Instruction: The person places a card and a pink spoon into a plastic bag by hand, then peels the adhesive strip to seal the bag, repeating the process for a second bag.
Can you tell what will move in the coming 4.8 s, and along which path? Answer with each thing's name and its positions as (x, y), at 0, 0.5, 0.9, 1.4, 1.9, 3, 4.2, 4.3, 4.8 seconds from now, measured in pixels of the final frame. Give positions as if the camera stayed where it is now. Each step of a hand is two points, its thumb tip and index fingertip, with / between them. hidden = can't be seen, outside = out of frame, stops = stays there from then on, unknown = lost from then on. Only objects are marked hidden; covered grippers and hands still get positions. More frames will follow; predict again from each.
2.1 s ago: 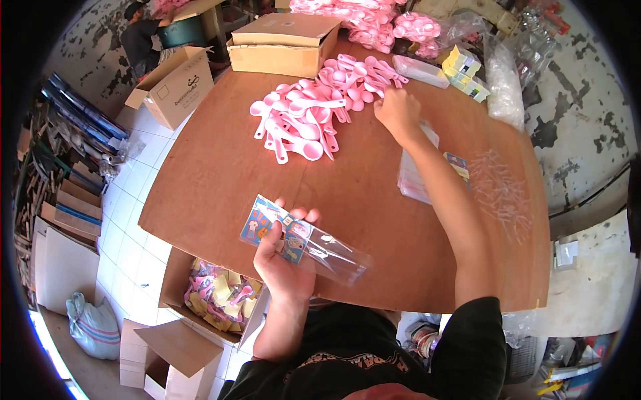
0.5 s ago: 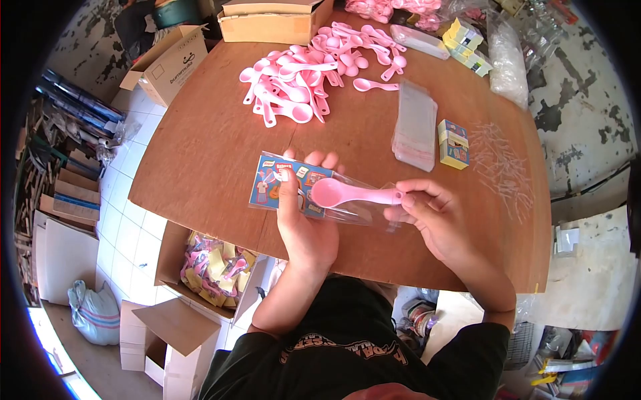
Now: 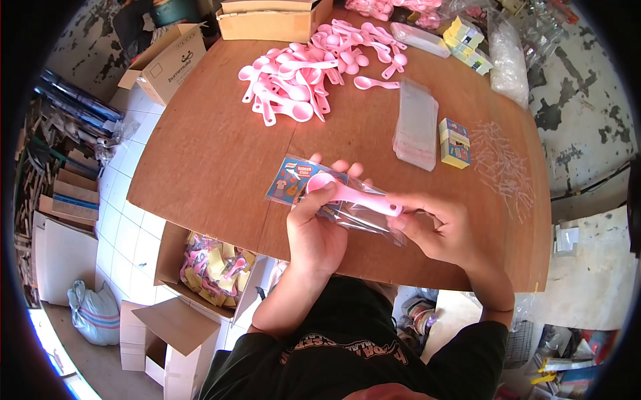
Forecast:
clear plastic bag: (339, 199) (461, 99) (411, 216) (393, 232) (407, 250) (398, 218) (400, 211) (397, 211) (397, 230)
blue picture card with yellow back: (302, 187) (453, 79) (408, 247) (386, 262) hidden (390, 243) (398, 234) (394, 234) (396, 250)
pink plastic spoon: (353, 196) (461, 96) (398, 217) (383, 221) hidden (370, 217) (386, 204) (384, 204) (381, 214)
thin adhesive backing strip: hidden hidden hidden hidden (422, 230) (525, 155) hidden hidden hidden
left hand: (328, 182)/(319, 156) (328, 184)/(319, 148) (405, 238)/(390, 163) (392, 214)/(400, 190) (393, 239)/(409, 219) (378, 217)/(373, 207) (386, 198)/(394, 185) (382, 199)/(392, 185) (371, 201)/(384, 191)
right hand: (396, 221)/(389, 198) (515, 111)/(513, 101) (426, 167)/(437, 184) (419, 203)/(421, 187) (441, 221)/(448, 217) (516, 156)/(515, 163) (419, 199)/(409, 193) (420, 197)/(409, 187) (426, 201)/(415, 198)

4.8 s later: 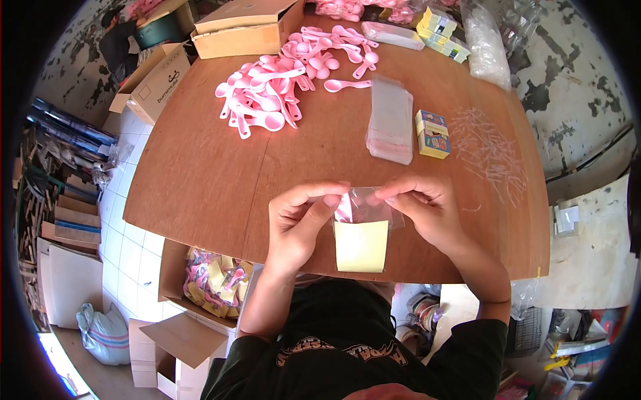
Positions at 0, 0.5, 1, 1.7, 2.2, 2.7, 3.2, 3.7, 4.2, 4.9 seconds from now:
clear plastic bag: hidden hidden hidden (392, 118) (343, 139) (291, 177) (293, 181) (291, 183) (287, 180) (306, 181)
blue picture card with yellow back: hidden hidden hidden (433, 130) (433, 130) (431, 130) (413, 156) (367, 167) (343, 189) (339, 185)
left hand: (331, 199)/(342, 188) (330, 201)/(345, 198) (349, 221)/(343, 201) (264, 313)/(269, 306) (325, 211)/(341, 182) (293, 183)/(305, 167) (302, 178)/(305, 160) (302, 175)/(304, 158) (300, 175)/(302, 156) (320, 182)/(331, 166)
right hand: (391, 194)/(378, 192) (397, 199)/(382, 196) (375, 226)/(375, 203) (381, 157)/(388, 128) (361, 236)/(360, 184) (440, 153)/(438, 137) (445, 161)/(442, 153) (398, 192)/(395, 180) (367, 214)/(367, 202) (369, 204)/(366, 195)

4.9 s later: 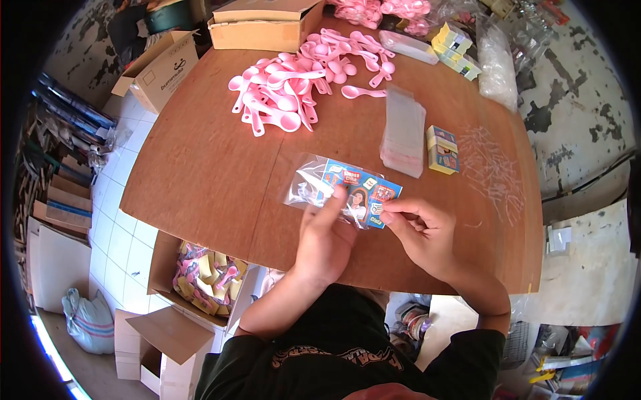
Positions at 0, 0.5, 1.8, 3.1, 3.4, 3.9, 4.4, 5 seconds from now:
clear plastic bag: (329, 188) (337, 197) (346, 197) (340, 209) (335, 208) (290, 210) (280, 208) (280, 202)
blue picture card with yellow back: (361, 195) (364, 203) (350, 197) (331, 203) (323, 199) (261, 193) (249, 193) (249, 193)
pink plastic spoon: (364, 92) (364, 92) (364, 92) (364, 92) (364, 92) (364, 92) (365, 84) (362, 239)
left hand: (343, 191)/(354, 175) (335, 183)/(342, 167) (380, 207)/(382, 184) (348, 205)/(353, 176) (341, 202)/(345, 171) (253, 181)/(257, 160) (237, 180)/(247, 158) (233, 182)/(239, 159)
right hand: (389, 216)/(386, 207) (399, 215)/(390, 201) (391, 215)/(390, 202) (366, 222)/(363, 225) (357, 220)/(366, 205) (379, 117)/(374, 108) (365, 93)/(365, 84) (390, 259)/(368, 230)

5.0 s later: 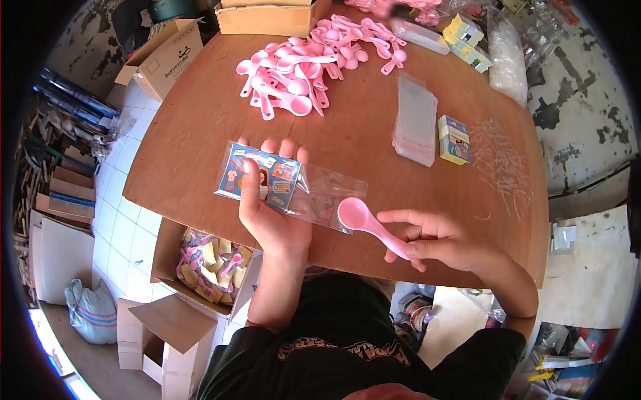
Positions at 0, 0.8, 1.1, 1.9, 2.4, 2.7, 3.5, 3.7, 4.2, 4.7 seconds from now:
clear plastic bag: (292, 187) (322, 181) (327, 185) (354, 182) (334, 170) (350, 167) (501, 172) (482, 136) (434, 179) (396, 206)
blue picture card with yellow back: (259, 177) (295, 167) (300, 171) (331, 161) (315, 145) (327, 145) (501, 197) (474, 143) (427, 214) (381, 224)
pink plastic spoon: (376, 227) (368, 201) (355, 204) (387, 197) (376, 201) (361, 179) (502, 170) (477, 121) (426, 175) hidden
left hand: (243, 165)/(248, 141) (331, 172)/(329, 145) (345, 184)/(336, 151) (352, 188)/(378, 161) (337, 177)/(341, 155) (362, 182)/(363, 159) (409, 215)/(412, 180) (400, 212)/(401, 173) (439, 148)/(436, 121) (414, 177)/(419, 172)
right hand: (404, 249)/(382, 218) (408, 210)/(391, 201) (395, 222)/(392, 170) (436, 210)/(421, 210) (416, 210)/(402, 207) (395, 219)/(398, 183) (509, 132)/(510, 124) (505, 127)/(504, 125) (463, 126)/(454, 134) (426, 166)/(431, 161)

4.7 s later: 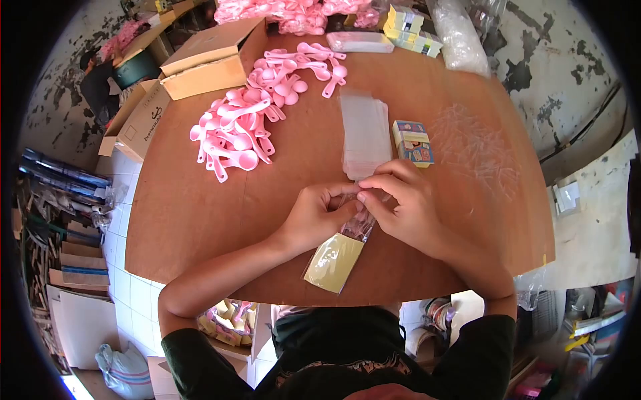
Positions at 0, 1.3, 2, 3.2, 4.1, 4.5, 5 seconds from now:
clear plastic bag: (347, 240) (345, 246) (349, 242) (352, 237) (352, 225) (356, 214) (359, 219)
blue picture card with yellow back: (335, 262) (339, 263) (344, 261) (346, 260) (349, 248) (355, 235) (358, 234)
pink plastic spoon: hidden hidden hidden (347, 225) (341, 214) (346, 201) (346, 200)
thin adhesive backing strip: hidden hidden (357, 191) (484, 177) hidden hidden hidden
left hand: (360, 205)/(368, 197) (349, 219)/(365, 202) (352, 216)/(367, 197) (352, 213)/(365, 192) (347, 196)/(354, 190) (340, 184)/(350, 180) (340, 191)/(348, 183)
right hand: (367, 193)/(370, 186) (368, 200)/(370, 197) (367, 200)/(369, 194) (488, 182)/(485, 177) (398, 199)/(396, 179) (370, 186)/(365, 183) (377, 188)/(370, 183)

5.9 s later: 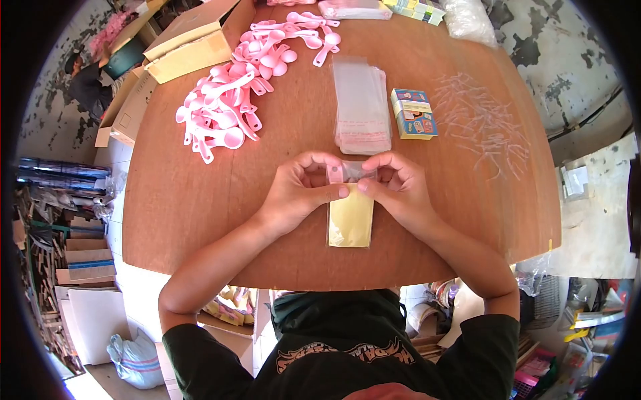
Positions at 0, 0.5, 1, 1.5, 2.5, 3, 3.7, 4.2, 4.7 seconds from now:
clear plastic bag: (352, 204) (245, 330) hidden hidden hidden hidden hidden hidden hidden
blue picture card with yellow back: (351, 216) (241, 334) hidden hidden hidden hidden hidden hidden hidden
clear plastic bag: hidden (365, 104) (362, 106) (357, 104) (350, 107) (332, 103) (320, 144) stops
left hand: (346, 189)/(340, 165) (242, 330)/(250, 320) (295, 359)/(316, 344) (333, 129)/(347, 128) (341, 143)/(338, 151) (318, 132)/(314, 118) (316, 134)/(326, 126) (328, 148)/(324, 121) (327, 148)/(324, 122)
right hand: (362, 184)/(366, 168) (368, 179)/(365, 169) (354, 159)/(359, 125) (362, 157)/(363, 124) (351, 162)/(366, 126) (355, 169)/(362, 125) (393, 127)/(405, 110) (438, 123)/(448, 127) (449, 127)/(459, 141)

